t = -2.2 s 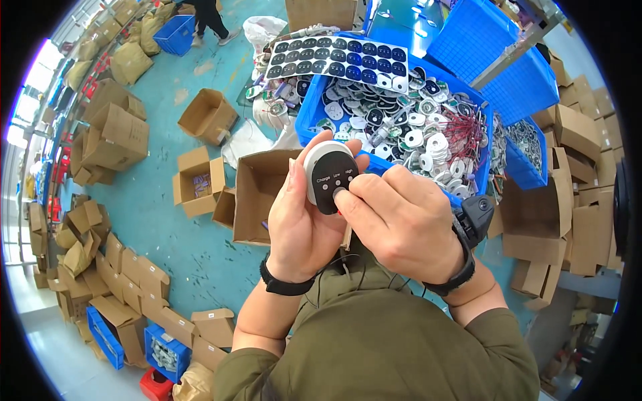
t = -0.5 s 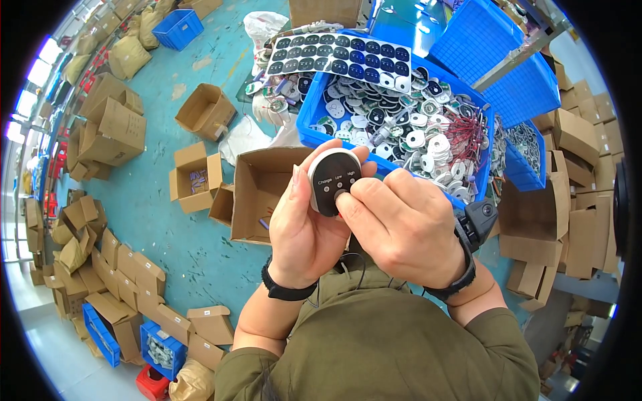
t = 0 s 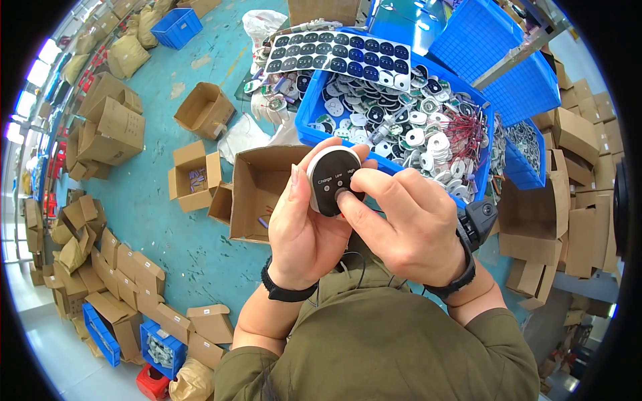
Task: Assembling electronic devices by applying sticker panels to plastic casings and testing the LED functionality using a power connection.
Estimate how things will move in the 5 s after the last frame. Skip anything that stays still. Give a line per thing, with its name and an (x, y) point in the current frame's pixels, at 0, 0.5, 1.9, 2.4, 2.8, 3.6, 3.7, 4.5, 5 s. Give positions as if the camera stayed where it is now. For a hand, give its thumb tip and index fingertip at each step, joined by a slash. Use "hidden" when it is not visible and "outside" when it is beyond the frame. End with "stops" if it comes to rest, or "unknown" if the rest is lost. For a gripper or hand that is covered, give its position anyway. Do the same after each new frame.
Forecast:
white oval control panel with black sticker and circuit board: (334, 180) (334, 179) (339, 150) (354, 137) (357, 147) (373, 197) (375, 207) (430, 264) (515, 282)
left hand: (289, 167)/(333, 138) (285, 167)/(328, 135) (316, 137)/(335, 114) (341, 130)/(343, 123) (345, 143)/(346, 132) (372, 209)/(380, 187) (379, 219)/(386, 206) (425, 283)/(417, 233) (507, 293)/(523, 259)
right hand: (368, 211)/(364, 198) (368, 209)/(361, 200) (383, 171)/(374, 169) (398, 146)/(388, 140) (389, 157)/(391, 145) (404, 201)/(404, 196) (402, 216)/(401, 213) (453, 282)/(463, 283) (520, 300)/(527, 295)

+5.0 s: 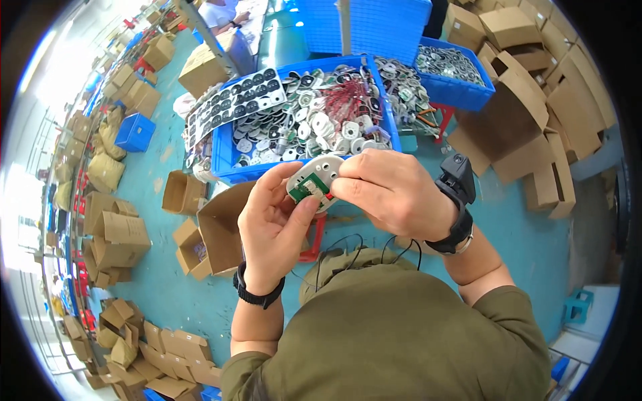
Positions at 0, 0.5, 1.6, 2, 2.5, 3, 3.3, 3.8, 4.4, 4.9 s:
white oval control panel with black sticker and circuit board: (316, 182) (363, 170) (320, 157) (291, 161) (229, 184) (224, 190) (233, 181) (236, 169) (234, 161) (239, 217)
purple battery with red connector: hidden hidden hidden (324, 205) (254, 197) (255, 184) (256, 177) (258, 168) (262, 199) hidden
white LED module with red wires: hidden hidden hidden hidden hidden hidden hidden (307, 24) (291, 97) hidden
left hand: (314, 197)/(298, 158) (356, 184)/(340, 146) (308, 164)/(299, 138) (276, 168)/(271, 146) (219, 188)/(218, 174) (215, 192)/(215, 186) (224, 184)/(223, 179) (227, 172)/(228, 168) (220, 165)/(226, 154) (238, 217)/(238, 209)
right hand: (353, 196)/(343, 184) (393, 193)/(387, 179) (368, 182)/(371, 160) (343, 173)/(344, 159) (317, 139)/(320, 136) (327, 99)/(330, 99) (312, 99)/(315, 92) (309, 30)/(312, 28) (292, 105)/(286, 94) (246, 183)/(243, 185)

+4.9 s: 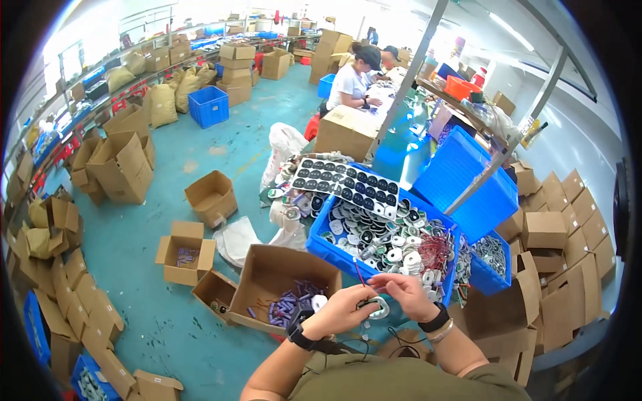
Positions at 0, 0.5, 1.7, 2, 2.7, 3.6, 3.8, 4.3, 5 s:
white oval control panel with black sticker and circuit board: (374, 307) (354, 320) (359, 277) (360, 280) (362, 284) (379, 212) (369, 175) (337, 165) (394, 174)
purple battery with red connector: hidden hidden hidden (383, 327) hidden (405, 258) (384, 235) (347, 217) hidden
white LED module with red wires: hidden hidden hidden (375, 315) hidden (373, 271) (332, 279) (388, 265) (417, 177)
left hand: (377, 308)/(375, 300) (357, 323)/(357, 315) (373, 274)/(371, 264) (374, 277)/(372, 265) (382, 288)/(378, 272) (394, 212)/(389, 199) (372, 163)/(368, 157) (333, 154)/(330, 154) (389, 155)/(384, 155)
right hand: (389, 283)/(377, 280) (357, 283)/(352, 282) (398, 283)/(401, 277) (395, 286)/(400, 281) (397, 293)/(403, 285) (364, 302)/(367, 261) (348, 263)/(344, 255) (424, 244)/(403, 241) (425, 181)/(421, 177)

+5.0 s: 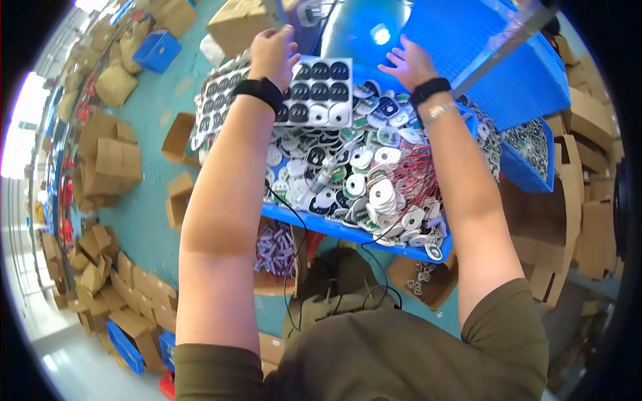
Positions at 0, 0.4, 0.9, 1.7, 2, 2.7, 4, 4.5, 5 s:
white oval control panel with green circuit board: hidden hidden hidden hidden hidden (268, 176) (222, 335) (217, 353) (207, 349)
left hand: (277, 34)/(277, 34) (207, 220)/(209, 219) (266, 230)/(262, 232) (239, 284)/(238, 281) (257, 269)/(259, 261) (272, 179)/(269, 169) (214, 346)/(208, 327) (211, 364)/(193, 336) (205, 362)/(176, 330)
right hand: (384, 46)/(378, 39) (379, 131)/(365, 134) (313, 239)/(311, 239) (254, 231)/(248, 230) (285, 243)/(280, 235) (343, 246)/(342, 244) (241, 353)/(237, 356) (240, 366)/(238, 372) (238, 368)/(227, 370)

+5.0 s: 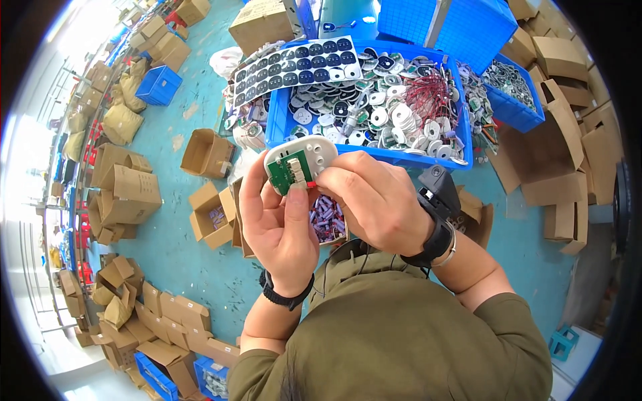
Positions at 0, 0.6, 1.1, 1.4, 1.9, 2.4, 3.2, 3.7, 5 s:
purple battery with red connector: hidden hidden hidden hidden (384, 153) (377, 125) (349, 145) (339, 180) hidden
white oval control panel with green circuit board: (300, 165) (287, 170) (286, 182) (292, 163) (335, 133) (333, 112) (312, 136) (292, 165) (322, 165)
left hand: (295, 189)/(263, 154) (283, 197)/(247, 161) (288, 204)/(243, 170) (297, 182)/(267, 149) (319, 140)/(323, 132) (321, 115)/(322, 110) (297, 141)/(300, 135) (277, 172)/(282, 165) (309, 169)/(311, 166)
right hand: (334, 196)/(328, 175) (316, 199)/(313, 175) (314, 207)/(306, 183) (322, 183)/(316, 173) (386, 127)/(390, 120) (435, 71)/(437, 76) (453, 18)/(448, 17) (449, 23)/(441, 18) (450, 96)/(446, 98)

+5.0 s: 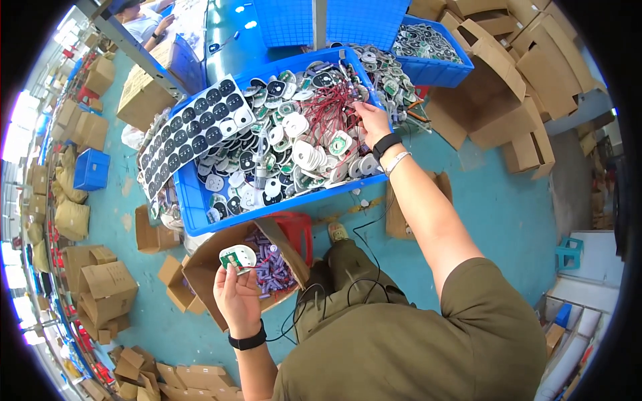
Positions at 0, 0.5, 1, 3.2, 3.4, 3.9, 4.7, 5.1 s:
purple battery with red connector: hidden hidden (315, 327) (242, 351) (239, 349) (215, 324) (173, 267) (149, 274)
white oval control panel with green circuit board: (238, 259) (234, 286) (286, 314) (218, 340) (218, 339) (219, 321) (109, 266) (99, 290)
white LED module with red wires: hidden (362, 181) hidden hidden hidden (239, 337) (243, 261) (242, 205)
left hand: (227, 269)/(228, 264) (225, 297)/(227, 289) (262, 318)/(274, 304) (222, 355)/(199, 334) (225, 353)/(199, 334) (223, 325)/(200, 315) (102, 295)/(86, 272) (96, 310)/(87, 293)
right hand: (355, 102)/(352, 104) (351, 131)/(345, 140) (308, 292)/(301, 288) (230, 335)/(223, 337) (232, 331)/(221, 336) (233, 324)/(222, 319) (230, 239)/(220, 251) (263, 232)/(226, 182)

